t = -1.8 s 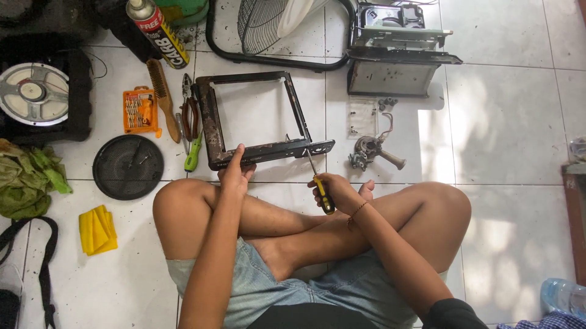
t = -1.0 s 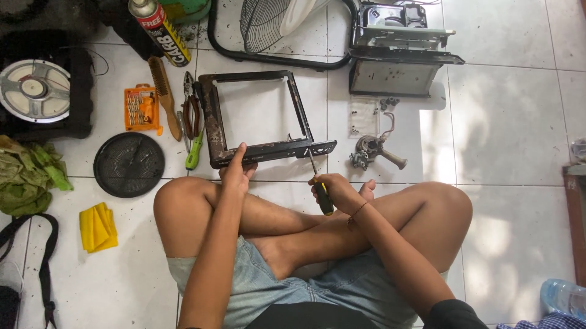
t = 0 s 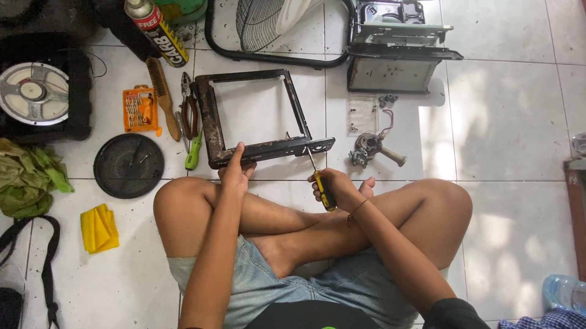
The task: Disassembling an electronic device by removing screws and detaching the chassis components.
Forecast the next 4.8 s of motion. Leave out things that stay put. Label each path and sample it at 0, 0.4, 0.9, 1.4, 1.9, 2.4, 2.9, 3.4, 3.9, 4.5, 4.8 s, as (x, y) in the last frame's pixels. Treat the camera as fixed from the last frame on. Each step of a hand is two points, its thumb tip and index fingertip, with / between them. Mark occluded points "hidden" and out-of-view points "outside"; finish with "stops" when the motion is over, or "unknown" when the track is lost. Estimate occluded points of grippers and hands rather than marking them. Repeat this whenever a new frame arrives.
left hand: (241, 140)/(234, 159) (241, 140)/(233, 158) (243, 140)/(235, 159) (243, 140)/(237, 157) (243, 139)/(238, 157) (245, 142)/(240, 157) (251, 150)/(252, 160) (299, 145)/(301, 130) (302, 147)/(304, 133) stops
right hand: (320, 170)/(311, 179) (312, 176)/(318, 178) (315, 173)/(312, 180) (314, 173)/(308, 179) (308, 173)/(306, 179) (312, 171)/(308, 178) (311, 174)/(309, 177) (313, 171)/(308, 174) (307, 177)/(308, 179) (311, 172)/(307, 178) (304, 180)/(314, 180)

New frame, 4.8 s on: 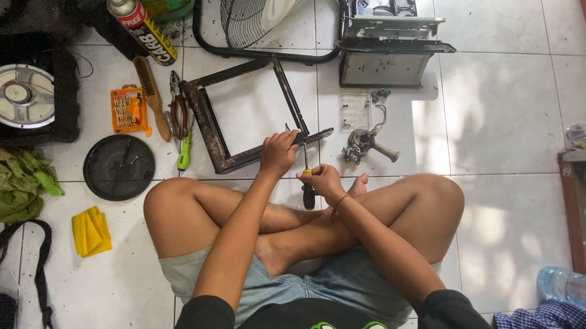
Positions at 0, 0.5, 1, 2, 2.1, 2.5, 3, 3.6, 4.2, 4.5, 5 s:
right hand: (299, 176)/(309, 177) (303, 169)/(303, 173) (304, 164)/(308, 174) (312, 177)/(311, 178) (313, 178)/(311, 179) (312, 179)/(309, 181) (311, 180)/(308, 181) (313, 177)/(305, 178) (309, 181)/(306, 177) stops

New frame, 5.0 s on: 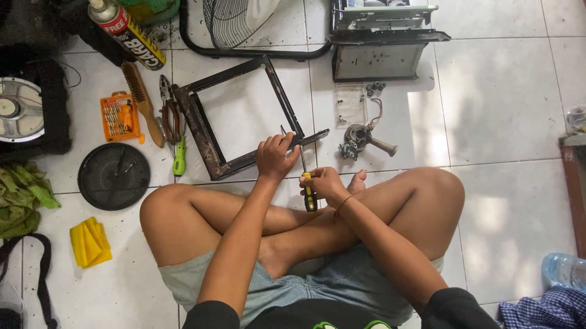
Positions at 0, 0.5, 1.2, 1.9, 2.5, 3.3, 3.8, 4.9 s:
right hand: (301, 179)/(305, 179) (302, 171)/(305, 180) (296, 178)/(311, 176) (301, 174)/(308, 179) (305, 165)/(309, 169) (311, 176)/(305, 184) stops

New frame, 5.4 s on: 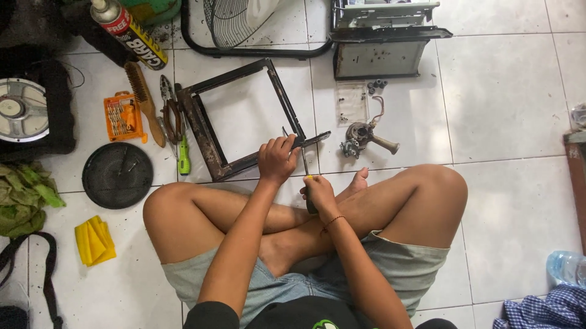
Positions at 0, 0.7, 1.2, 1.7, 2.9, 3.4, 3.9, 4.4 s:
right hand: (303, 178)/(305, 180) (302, 182)/(308, 180) (304, 176)/(317, 175) (311, 175)/(315, 178) (307, 148)/(305, 149) (305, 151)/(305, 151) (355, 106)/(353, 99) (350, 110)/(345, 105)

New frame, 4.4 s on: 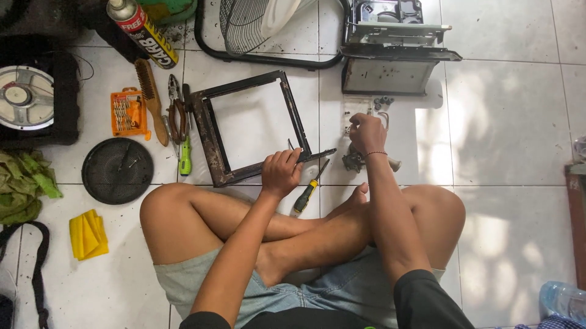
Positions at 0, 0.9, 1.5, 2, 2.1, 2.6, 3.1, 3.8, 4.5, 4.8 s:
long black National-Gold front panel: (276, 169) (279, 167) (280, 171) (290, 178) (285, 170) (266, 144) (230, 181) (231, 177) (231, 167) (217, 184)
left hand: (302, 164)/(301, 150) (236, 158)/(218, 164) (233, 144)/(219, 157) (236, 151)/(224, 160) (236, 147)/(216, 149) (212, 164)/(191, 149) (272, 185)/(254, 139) (265, 184)/(261, 155) (267, 180)/(266, 169) (272, 180)/(272, 162)
right hand: (356, 127)/(351, 121) (317, 142)/(313, 136) (329, 167)/(329, 171) (348, 168)/(339, 166) (344, 159)/(335, 159) (326, 143)/(316, 141) (294, 166)/(285, 165) (305, 164)/(296, 156) (297, 174)/(294, 173) (288, 175)/(285, 180)

